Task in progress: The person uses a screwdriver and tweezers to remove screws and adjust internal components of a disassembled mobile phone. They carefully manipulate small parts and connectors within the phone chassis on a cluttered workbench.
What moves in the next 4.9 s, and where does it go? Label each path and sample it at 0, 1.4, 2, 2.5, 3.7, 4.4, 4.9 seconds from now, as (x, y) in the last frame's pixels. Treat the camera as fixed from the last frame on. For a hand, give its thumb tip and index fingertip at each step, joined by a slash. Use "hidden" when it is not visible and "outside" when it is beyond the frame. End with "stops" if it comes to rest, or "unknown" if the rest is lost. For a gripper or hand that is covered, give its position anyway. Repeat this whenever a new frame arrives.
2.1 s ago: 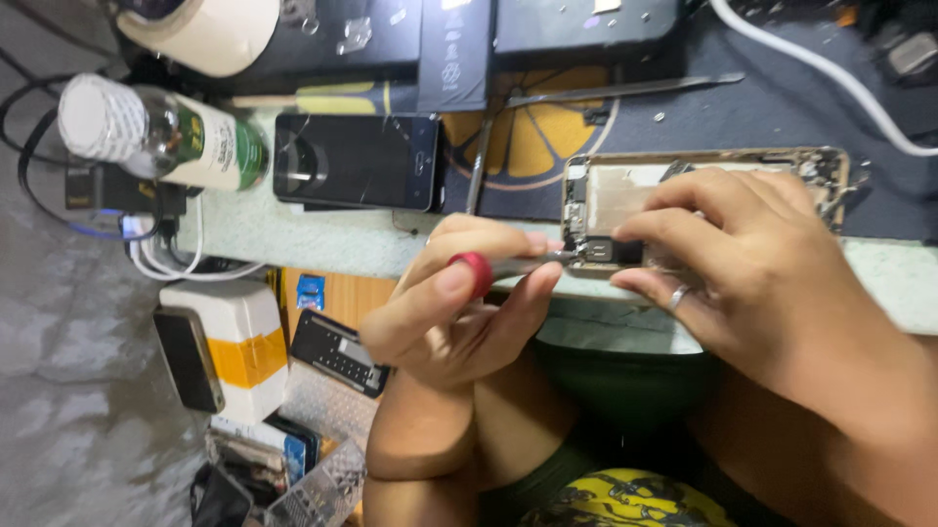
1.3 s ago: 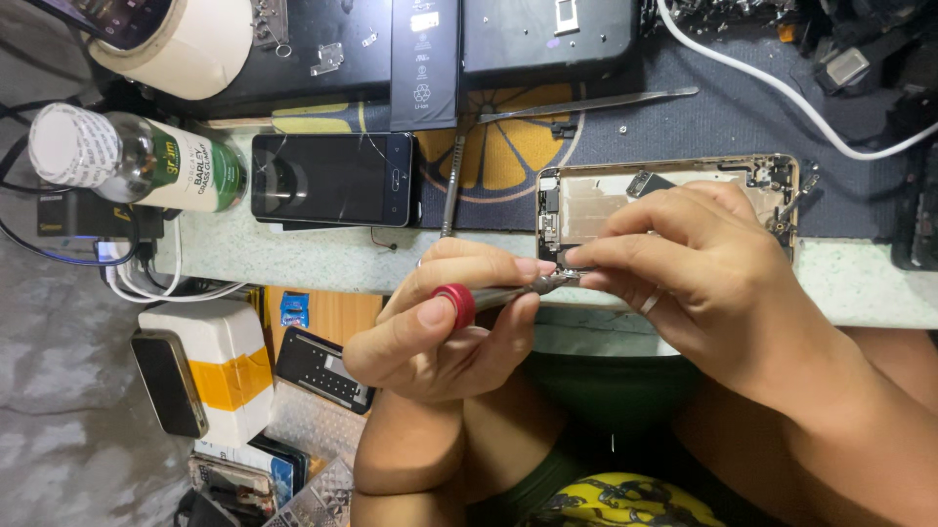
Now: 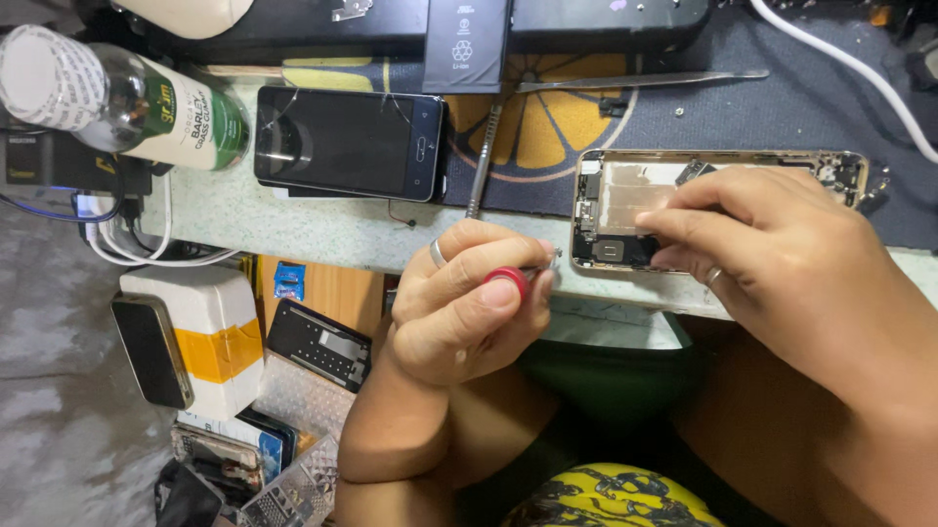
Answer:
red-capped precision screwdriver: (522, 275) (529, 272) (543, 263) (565, 256) (571, 257) stops
left hand: (551, 266)/(515, 276) (555, 263)/(525, 262) (574, 255)/(533, 264) (594, 250)/(562, 256) (596, 250)/(570, 255) stops
right hand: (672, 263)/(656, 216) (660, 275)/(659, 240) stops

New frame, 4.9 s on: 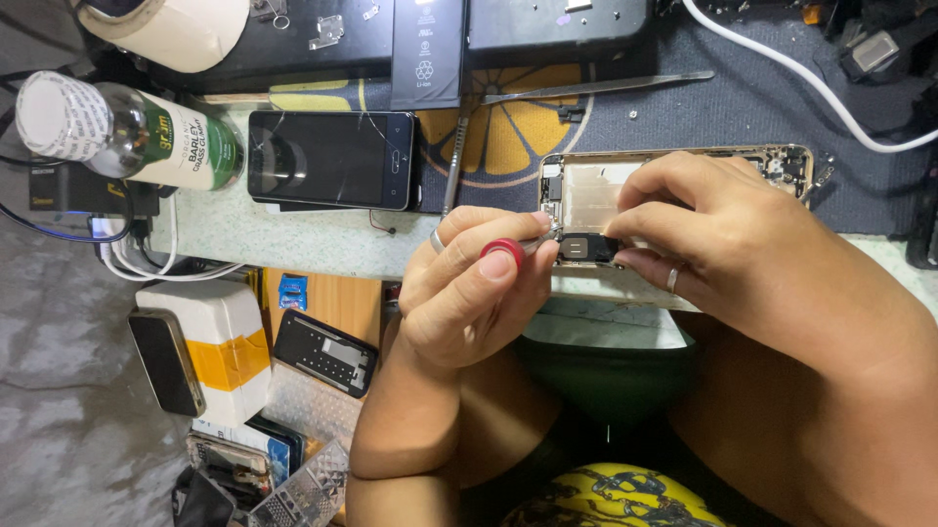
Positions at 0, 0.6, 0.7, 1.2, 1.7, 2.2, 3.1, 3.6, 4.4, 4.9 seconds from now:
red-capped precision screwdriver: (520, 247) (529, 230) (527, 227) (546, 237) (550, 222) (532, 218) (545, 229) (534, 220) (514, 235) (515, 238)
left hand: (553, 244)/(508, 246) (568, 233)/(539, 220) (568, 229)/(534, 216) (565, 246)/(556, 236) (576, 237)/(561, 223) (574, 228)/(530, 206) (565, 239)/(530, 234) (560, 231)/(527, 218) (556, 247)/(440, 224) (558, 248)/(443, 226)

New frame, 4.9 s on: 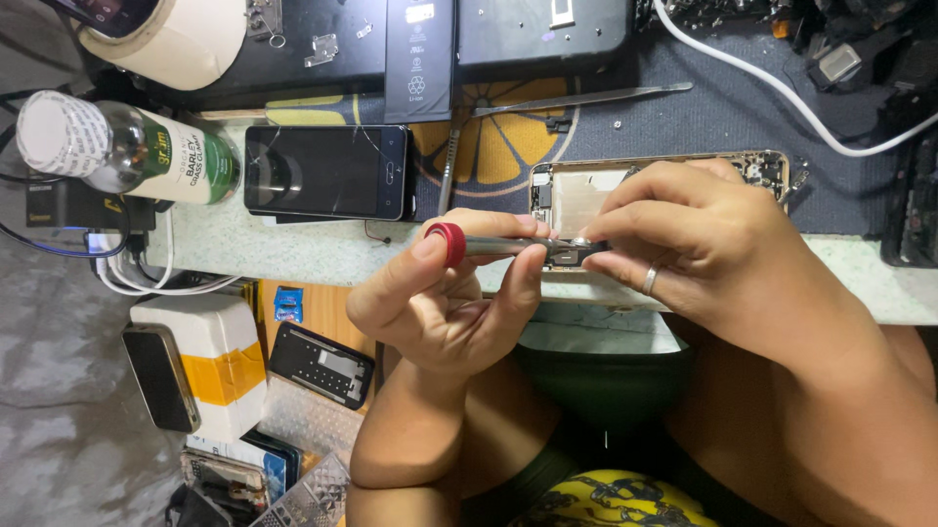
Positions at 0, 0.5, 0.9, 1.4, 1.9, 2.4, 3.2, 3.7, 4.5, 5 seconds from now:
red-capped precision screwdriver: (497, 246) (519, 247) (473, 249) (470, 244) (468, 244) (466, 242) (469, 240) (468, 241) (466, 243) (482, 244)
left hand: (540, 255)/(428, 236) (557, 252)/(459, 240) (509, 245)/(422, 249) (503, 241)/(455, 231) (498, 242)/(448, 226) (501, 242)/(448, 222) (503, 242)/(451, 227) (502, 240)/(450, 224) (509, 243)/(442, 222) (518, 242)/(468, 236)
right hand: (598, 269)/(595, 234) (600, 263)/(602, 239) (617, 272)/(596, 241) (622, 270)/(601, 242) (627, 268)/(597, 238) (611, 283)/(603, 248) (602, 263)/(593, 227) stops

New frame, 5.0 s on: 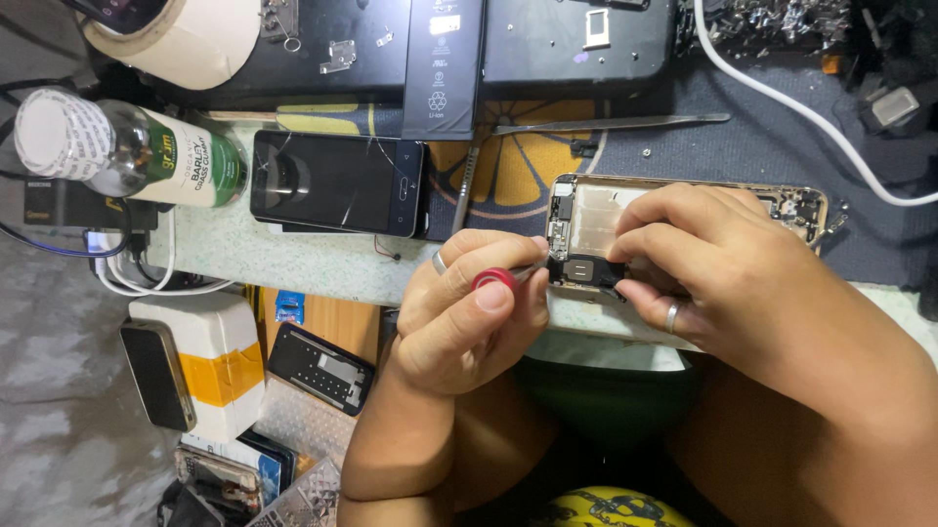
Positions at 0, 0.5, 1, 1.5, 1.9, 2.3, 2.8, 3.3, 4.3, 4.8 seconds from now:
red-capped precision screwdriver: (514, 275) (552, 262) (561, 262) (558, 270) (554, 271) (557, 267) (559, 269) (548, 259) (519, 247) (517, 253)
open gold phone chassis: (683, 239) (701, 239) (707, 244) (714, 247) (715, 248) (713, 248) (715, 247) (703, 247) (694, 242) (690, 243)
left hand: (547, 271)/(506, 273) (579, 264)/(556, 257) (579, 264)/(541, 258) (589, 289)/(523, 277) (576, 270)/(532, 263) (567, 263)/(528, 266) (569, 267)/(531, 277) (565, 261)/(527, 254) (550, 253)/(494, 230) (562, 263)/(452, 242)
right hand: (626, 297)/(626, 260) (636, 300)/(642, 258) (635, 303)/(641, 258) (642, 304)/(649, 258) (642, 305)/(649, 262) (642, 304)/(649, 261) (645, 304)/(653, 261) (634, 299)/(639, 260) (632, 296)/(633, 262) (617, 292)/(616, 251)

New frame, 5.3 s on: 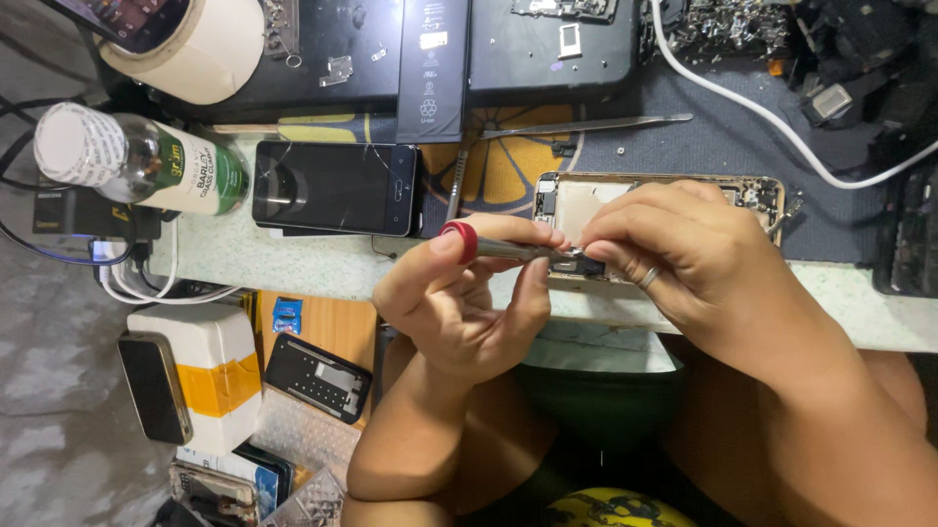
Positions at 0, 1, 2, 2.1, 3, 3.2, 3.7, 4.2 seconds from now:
red-capped precision screwdriver: (506, 249) (491, 222) (502, 222) (503, 221) (509, 209) (510, 209) (501, 213) (493, 230)
left hand: (542, 260)/(446, 236) (504, 275)/(502, 262) (533, 291)/(522, 257) (535, 290)/(522, 256) (535, 287)/(524, 251) (536, 288)/(528, 258) (490, 257)/(502, 216) (485, 242)/(497, 210)
right hand: (591, 260)/(592, 241) (611, 286)/(605, 242) (610, 286)/(600, 249) (613, 283)/(602, 250) (600, 330)/(595, 289) (617, 360)/(620, 323) (639, 389)/(653, 362) (647, 395)/(666, 370)

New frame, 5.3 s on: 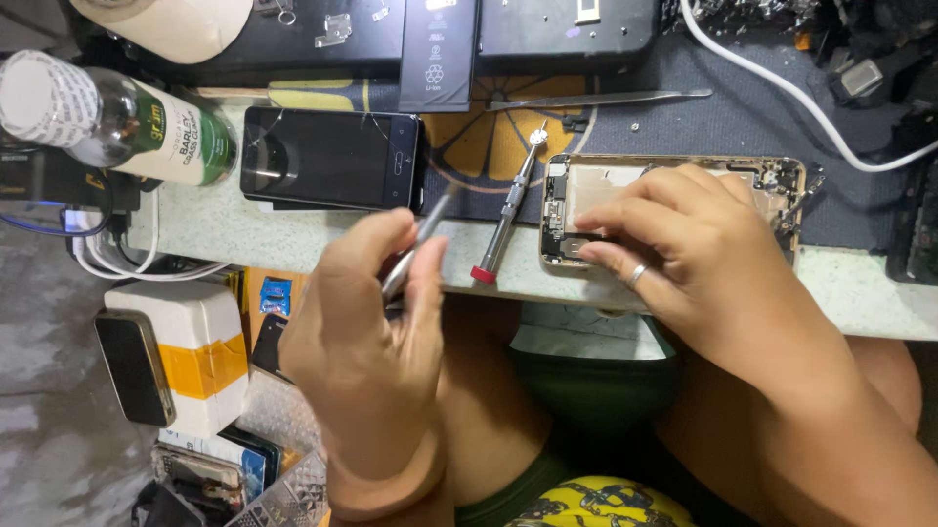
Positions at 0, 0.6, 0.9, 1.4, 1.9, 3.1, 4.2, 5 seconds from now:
metal craft knife: (413, 252) (432, 306) (450, 316) (465, 297) (491, 298) (563, 356) (505, 332) (573, 349)
left hand: (440, 234)/(395, 210) (487, 250)/(474, 243) (498, 280)/(484, 282) (527, 277)/(493, 260) (517, 284)/(521, 258) (579, 299)/(554, 314) (550, 294)/(519, 287) (585, 294)/(580, 326)
right hand: (590, 255)/(589, 224) (591, 279)/(583, 222) stops

